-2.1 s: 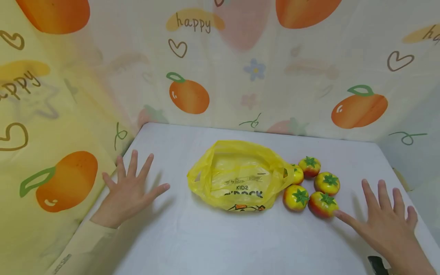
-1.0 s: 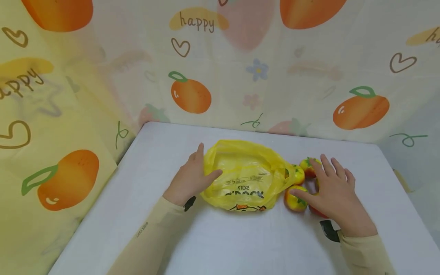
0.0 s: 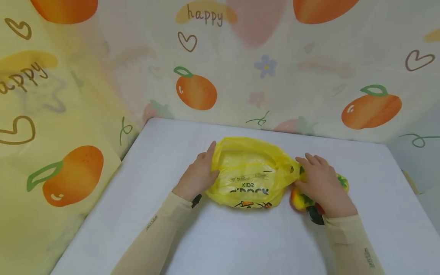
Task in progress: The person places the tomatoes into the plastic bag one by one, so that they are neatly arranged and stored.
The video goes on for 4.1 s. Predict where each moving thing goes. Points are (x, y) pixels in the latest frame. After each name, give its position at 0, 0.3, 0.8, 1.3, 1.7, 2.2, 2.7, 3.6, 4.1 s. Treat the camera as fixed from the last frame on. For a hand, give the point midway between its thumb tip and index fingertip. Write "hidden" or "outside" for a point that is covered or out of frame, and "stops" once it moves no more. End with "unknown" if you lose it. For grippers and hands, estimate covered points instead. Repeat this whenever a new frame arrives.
yellow-red tomato: (302, 172) (303, 171) (301, 170) (304, 166) (308, 161) (266, 161) (240, 156) (231, 162) (229, 163)
right hand: (291, 171) (290, 170) (286, 171) (293, 166) (296, 159) (256, 158) (232, 155) (223, 159) (221, 159)

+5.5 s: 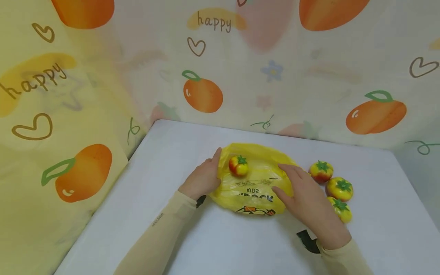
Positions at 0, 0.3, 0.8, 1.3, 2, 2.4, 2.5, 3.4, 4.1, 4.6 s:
yellow-red tomato: (309, 200) (309, 200) (309, 201) (308, 202) (311, 198) (319, 194) (319, 192) (279, 168) (259, 167) (257, 166)
right hand: (272, 177) (292, 188) (298, 196) (296, 198) (298, 195) (306, 191) (306, 189) (268, 168) (250, 166) (248, 165)

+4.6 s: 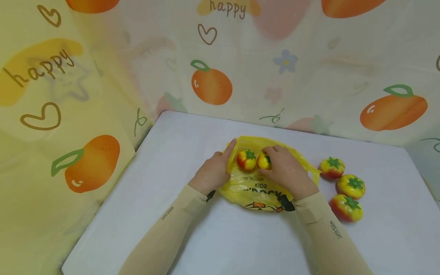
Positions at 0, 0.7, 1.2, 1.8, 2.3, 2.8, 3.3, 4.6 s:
right hand: (257, 161) (254, 161) (254, 161) (257, 162) (279, 172) (309, 188) (330, 200) (334, 205)

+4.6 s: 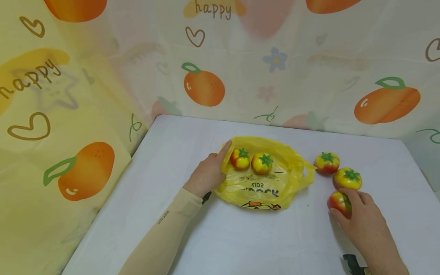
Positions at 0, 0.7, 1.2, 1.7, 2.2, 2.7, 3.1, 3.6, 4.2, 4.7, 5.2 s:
yellow-red tomato: (341, 204) (336, 190) (305, 164) (286, 160) (278, 165) (279, 165) stops
right hand: (331, 201) (323, 189) (295, 163) (276, 159) (267, 163) (270, 163) (271, 163) (271, 164) stops

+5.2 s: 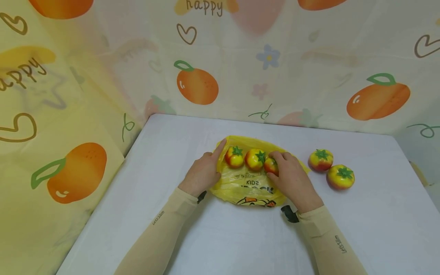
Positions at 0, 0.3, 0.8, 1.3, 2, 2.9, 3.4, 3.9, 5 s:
yellow-red tomato: (320, 160) (320, 160) (320, 160) (320, 160) (320, 160) (320, 158) (320, 158) (318, 156) (310, 144)
right hand: (265, 165) (265, 166) (265, 164) (275, 155) (310, 149) (309, 155) (309, 156) (306, 155) (300, 145)

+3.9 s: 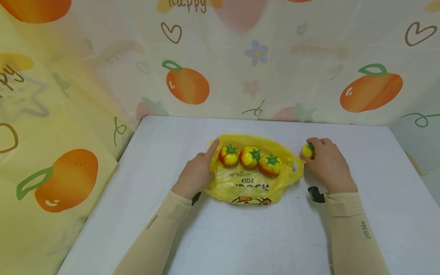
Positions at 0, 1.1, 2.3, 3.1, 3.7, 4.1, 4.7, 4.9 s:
yellow-red tomato: (312, 151) (303, 140) (250, 162) (228, 175) (226, 178) stops
right hand: (300, 150) (293, 141) (240, 165) (220, 177) (217, 179) stops

